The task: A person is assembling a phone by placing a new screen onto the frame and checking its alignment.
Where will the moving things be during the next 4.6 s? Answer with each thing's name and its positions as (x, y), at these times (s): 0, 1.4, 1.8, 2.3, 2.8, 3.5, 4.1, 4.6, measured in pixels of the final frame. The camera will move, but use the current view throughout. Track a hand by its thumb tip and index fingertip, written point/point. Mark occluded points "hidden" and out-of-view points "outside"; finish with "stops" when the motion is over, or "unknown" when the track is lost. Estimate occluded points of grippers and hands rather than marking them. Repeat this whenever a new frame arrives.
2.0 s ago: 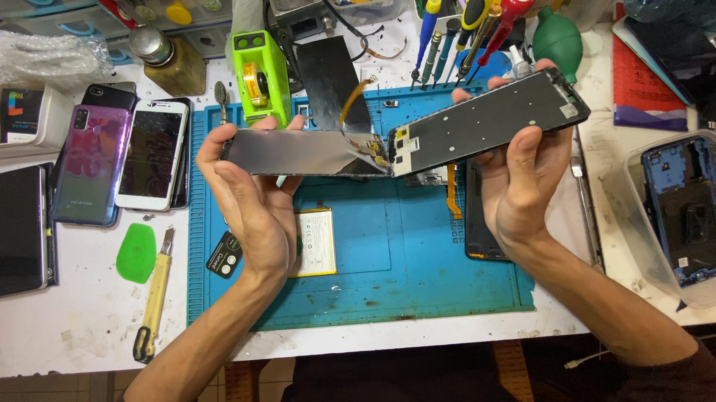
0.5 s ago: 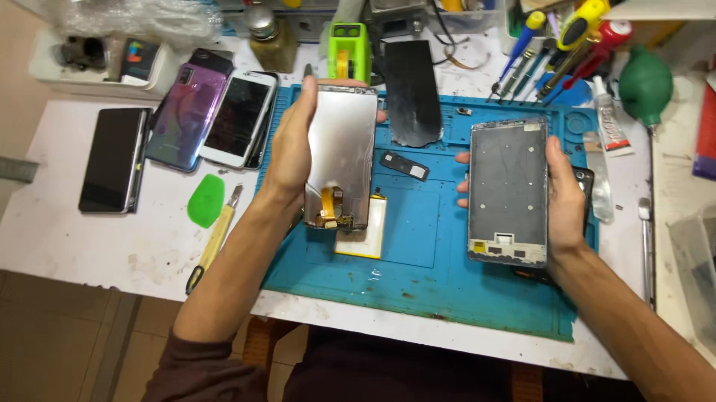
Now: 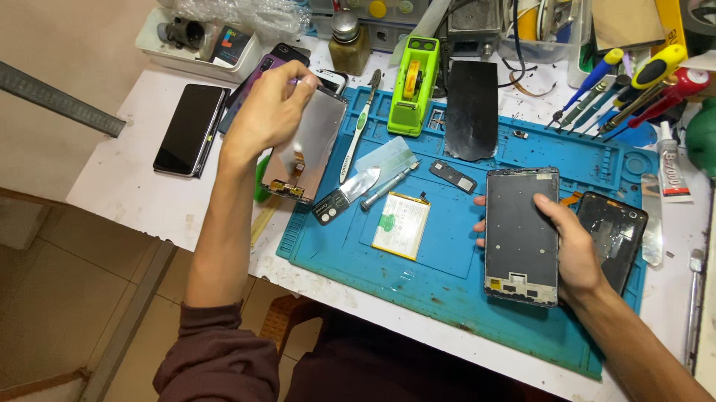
black phone mid-frame: (521, 236) (504, 244) (504, 247) (504, 247) (514, 245) (498, 255) (499, 245) (493, 246)
left hand: (313, 77)/(318, 90) (451, 189)/(460, 167) (475, 237)/(503, 177) (475, 223)/(499, 181) (416, 122)/(434, 114) (384, 167)/(370, 170) (363, 170)/(351, 167) (460, 204)/(429, 195)
right hand: (538, 194)/(488, 189) (513, 240)/(502, 210) (515, 246)/(505, 214) (507, 262)/(500, 221) (516, 254)/(517, 212) (503, 263)/(500, 216) (502, 258)/(506, 206) (500, 260)/(497, 215)

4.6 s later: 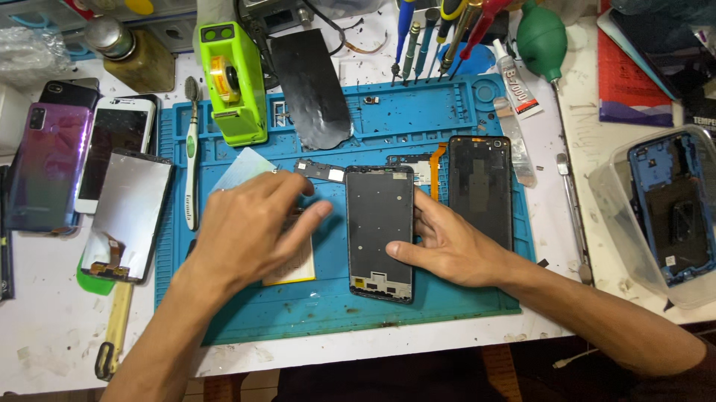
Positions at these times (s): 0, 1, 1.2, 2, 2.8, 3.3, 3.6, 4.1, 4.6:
left hand: (328, 206)/(294, 207) (344, 240)/(343, 242) (345, 239)/(340, 243) (341, 246)/(335, 242) (329, 230)/(328, 238) (331, 238)/(332, 221) (324, 261)/(325, 168) (322, 232)/(331, 186) (330, 234)/(335, 175)
right hand: (389, 248)/(375, 196) (395, 246)/(380, 191) (396, 246)/(381, 190) (393, 243)/(380, 192) (399, 271)/(379, 189) (397, 271)/(378, 188) (399, 269)/(379, 188) (399, 267)/(373, 198) (392, 264)/(377, 198)

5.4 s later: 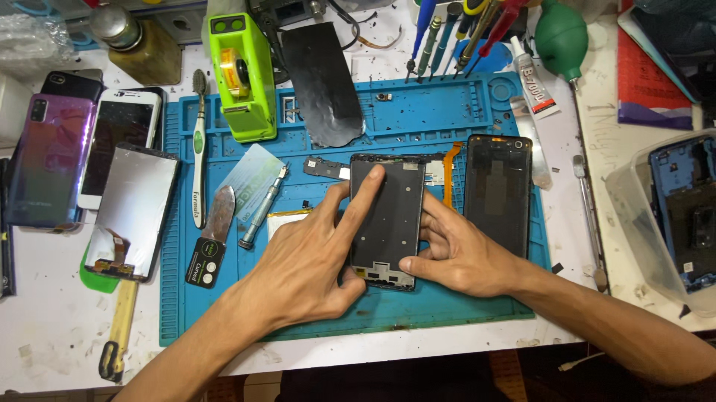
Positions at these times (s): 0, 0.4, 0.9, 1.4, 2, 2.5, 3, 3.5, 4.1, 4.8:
black phone mid-frame: (385, 221) (385, 221) (385, 221) (390, 215) (389, 214) (391, 214) (390, 212) (385, 220) (385, 220) (400, 202)
left hand: (355, 274)/(377, 171) (352, 259)/(380, 173) (350, 272)/(384, 178) (350, 241)/(377, 175) (348, 237)/(378, 179) (347, 261)/(387, 186) (346, 235)/(380, 184) (342, 223)/(362, 180) (345, 214)/(358, 178) (354, 215)/(354, 190)
right hand: (401, 263)/(392, 185) (399, 263)/(390, 185) (401, 264)/(389, 187) (400, 260)/(388, 194) (401, 259)/(391, 188) (401, 258)/(391, 189) (401, 257)/(387, 197) (399, 262)/(381, 199) (401, 262)/(381, 215) (406, 253)/(395, 188)

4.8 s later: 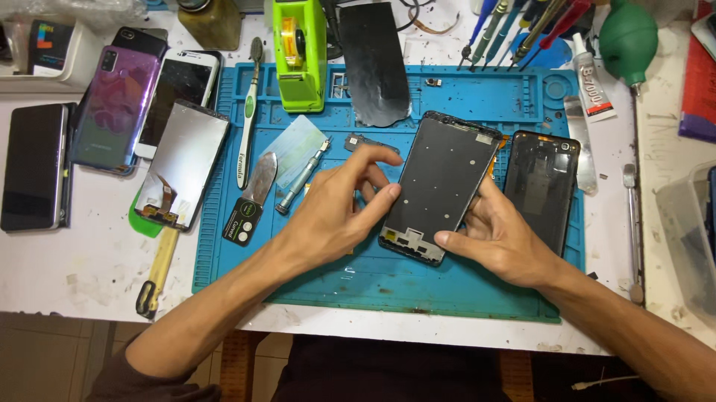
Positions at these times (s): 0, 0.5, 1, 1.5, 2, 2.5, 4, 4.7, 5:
black phone mid-frame: (440, 186) (463, 171) (448, 188) (427, 155) (475, 127) (490, 132) (489, 149) (462, 168) (458, 170)
left hand: (395, 190)/(398, 167) (413, 201)/(420, 184) (403, 205)/(410, 205) (392, 182)/(386, 182) (402, 200)/(398, 193) (407, 202)/(393, 202) (373, 158)/(349, 161) (336, 147)/(306, 160) (335, 143)/(304, 156)
right hand: (439, 237)/(436, 173) (453, 205)/(460, 145) (444, 228)/(439, 176) (459, 222)/(442, 167) (460, 218)/(472, 150) (452, 227)/(479, 144) (443, 223)/(447, 177) (445, 232)/(441, 173) (445, 234)/(438, 173)

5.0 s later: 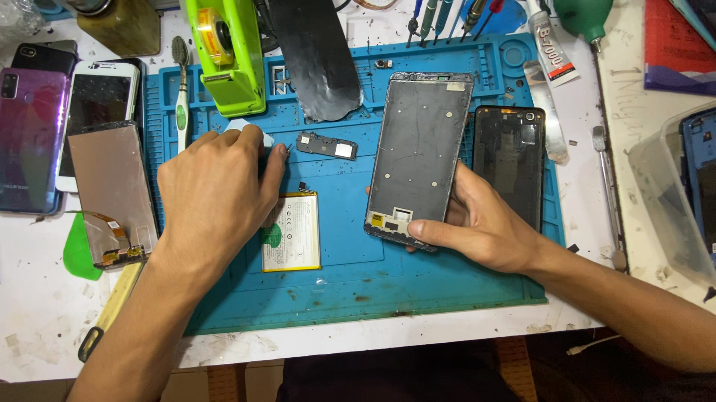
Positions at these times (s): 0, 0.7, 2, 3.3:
black phone mid-frame: (417, 159) (395, 182) (385, 190) (433, 206)
thin flat metal pry blade: (546, 113) (546, 113) (441, 159) (364, 162)
left hand: (281, 146)/(249, 165) (364, 206)/(352, 219) (366, 204)/(346, 202) (354, 188)/(364, 165)
right hand: (412, 233)/(398, 164) (430, 207)/(446, 222) (443, 168)/(450, 158) (422, 199)/(414, 140)

